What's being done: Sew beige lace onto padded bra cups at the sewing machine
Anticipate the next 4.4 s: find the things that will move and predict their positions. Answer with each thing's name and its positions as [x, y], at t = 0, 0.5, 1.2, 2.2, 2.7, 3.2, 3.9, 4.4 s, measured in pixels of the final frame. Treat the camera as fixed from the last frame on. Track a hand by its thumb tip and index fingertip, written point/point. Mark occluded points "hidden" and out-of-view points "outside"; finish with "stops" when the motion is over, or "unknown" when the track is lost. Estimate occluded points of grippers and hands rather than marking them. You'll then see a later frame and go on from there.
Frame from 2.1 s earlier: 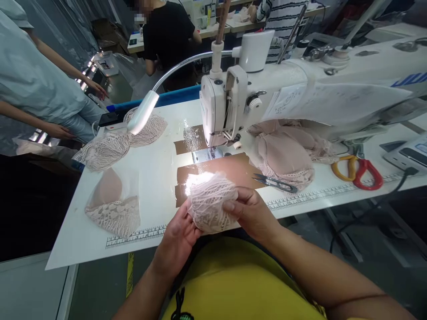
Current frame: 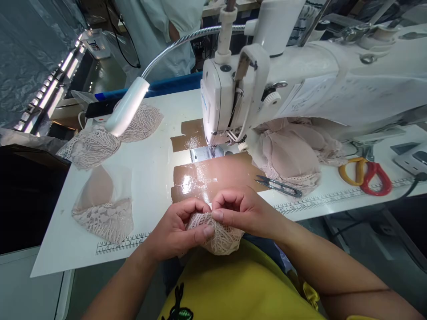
beige lace padded bra cup: [217, 234] [169, 189] [198, 170] [193, 158] [187, 159] [145, 186] [145, 186] [99, 198]
beige lace padded bra cup: [105, 204] [105, 204] [105, 204] [105, 204] [105, 204] [104, 211] [197, 224] [312, 178]
left hand: [210, 229]/[209, 220] [152, 173]/[150, 172] [220, 183]/[215, 194] [207, 160]/[213, 155] [202, 160]/[207, 150] [80, 195]/[85, 192] [171, 219]/[177, 214] [154, 218]/[145, 187]
right hand: [213, 213]/[219, 219] [235, 180]/[232, 180] [224, 174]/[219, 176] [227, 167]/[215, 162] [225, 165]/[214, 160] [221, 167]/[213, 163] [199, 217]/[186, 201] [248, 229]/[245, 228]

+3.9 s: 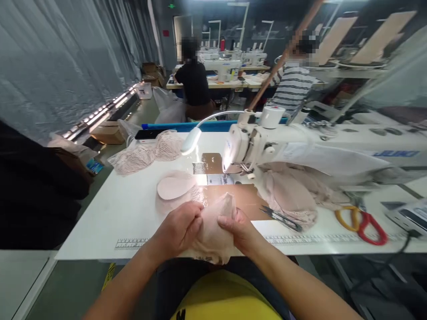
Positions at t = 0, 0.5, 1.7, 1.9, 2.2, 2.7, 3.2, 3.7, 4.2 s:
beige lace padded bra cup: [177, 191] [145, 193] [141, 196] stops
beige lace padded bra cup: [213, 229] [305, 205] [229, 232] [226, 230] [220, 232] [216, 227] [225, 243] [218, 237] [222, 232]
left hand: [197, 218]/[201, 216] [175, 221]/[173, 194] [213, 243]/[218, 230] [209, 239]/[213, 230] [202, 223]/[205, 215] [201, 225]/[204, 212] [203, 242]/[199, 204] [216, 238]/[211, 235] [210, 222]/[212, 211]
right hand: [220, 216]/[207, 208] [255, 236]/[252, 239] [232, 227]/[237, 221] [236, 215]/[238, 197] [243, 208]/[232, 218] [238, 213]/[238, 215] [227, 236]/[224, 237] [221, 225]/[228, 232] [220, 220]/[227, 222]

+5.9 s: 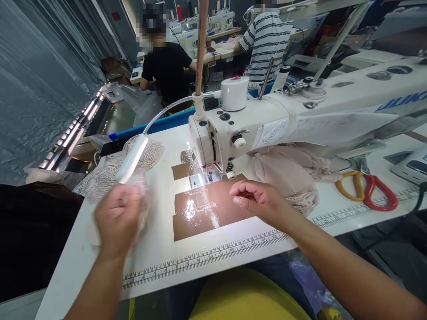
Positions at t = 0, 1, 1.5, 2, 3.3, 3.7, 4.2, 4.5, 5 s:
beige lace padded bra cup: hidden [190, 191] [191, 186] [186, 185] [202, 214] [197, 207] [190, 208] stops
right hand: [235, 198]/[230, 196] [220, 191]/[214, 190] [222, 189]/[214, 187] [226, 191]/[213, 188] [222, 189]/[216, 187] [225, 190]/[215, 188] [231, 205]/[220, 204] [235, 216]/[220, 214] [233, 215]/[219, 212]

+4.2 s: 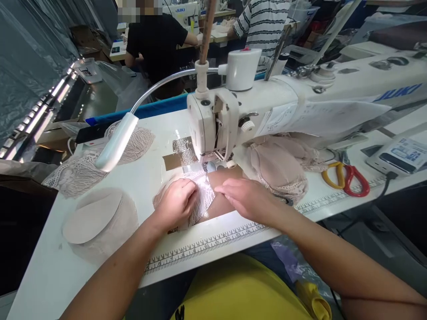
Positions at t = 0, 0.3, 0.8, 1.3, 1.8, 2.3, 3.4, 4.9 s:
beige lace padded bra cup: [185, 199] [185, 198] [184, 197] [184, 197] [184, 194] [182, 188] [177, 170] [188, 192]
left hand: [196, 193]/[196, 197] [198, 198]/[206, 197] [202, 202]/[212, 198] [201, 202]/[213, 193] [197, 200]/[209, 188] [193, 189]/[207, 179] [196, 177]/[207, 171] [203, 186]/[208, 176]
right hand: [227, 195]/[216, 194] [230, 206]/[216, 204] [229, 205]/[215, 202] [228, 200]/[215, 198] [230, 201]/[217, 200] [223, 191]/[216, 194] [219, 180]/[207, 175] [217, 179]/[208, 177]

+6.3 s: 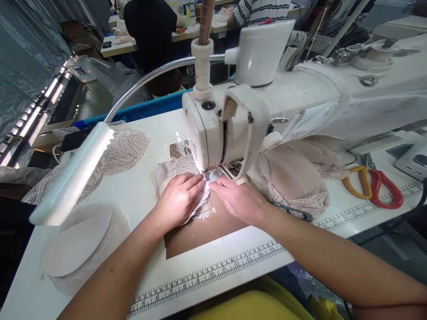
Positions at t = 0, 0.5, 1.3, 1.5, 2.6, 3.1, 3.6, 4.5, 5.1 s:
beige lace padded bra cup: [84, 246] [84, 246] [84, 246] [84, 246] [84, 246] [84, 246] [84, 246] [84, 246] [183, 309]
beige lace padded bra cup: [183, 190] [178, 186] [179, 190] [179, 190] [175, 188] [175, 186] [170, 182] [152, 186] [150, 184]
left hand: [203, 193]/[207, 183] [205, 205]/[211, 191] [206, 203]/[211, 192] [206, 201]/[211, 190] [207, 200]/[211, 194] [206, 201]/[210, 194] [202, 193]/[207, 185] [141, 192]/[134, 181] [164, 274]/[169, 249]
right hand: [220, 191]/[210, 188] [222, 191]/[210, 187] [221, 195]/[211, 192] [222, 196]/[215, 198] [222, 196]/[214, 197] [222, 195]/[211, 192] [221, 194]/[210, 189] [218, 194]/[207, 190] [217, 196]/[211, 196]

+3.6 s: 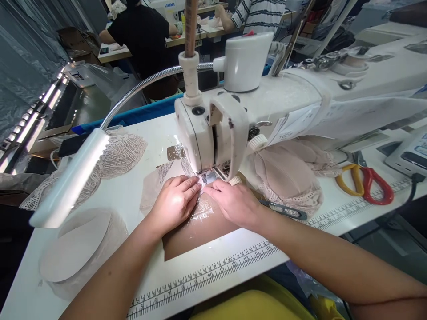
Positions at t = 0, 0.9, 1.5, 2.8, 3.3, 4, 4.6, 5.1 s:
beige lace padded bra cup: [83, 252] [83, 252] [181, 311] [197, 225] [188, 217] stops
beige lace padded bra cup: [168, 185] [149, 189] stops
left hand: [199, 194]/[203, 187] [139, 195]/[131, 184] [161, 275]/[166, 250] [203, 205]/[203, 183] [193, 198]/[201, 185] [200, 205]/[205, 195] [198, 204]/[208, 195] [198, 206]/[209, 195]
right hand: [218, 195]/[207, 191] [215, 195]/[204, 191] [213, 197]/[208, 197] [214, 196]/[212, 194] [220, 188]/[213, 191] [219, 194]/[213, 199] [220, 188]/[209, 187] [217, 195]/[207, 194]

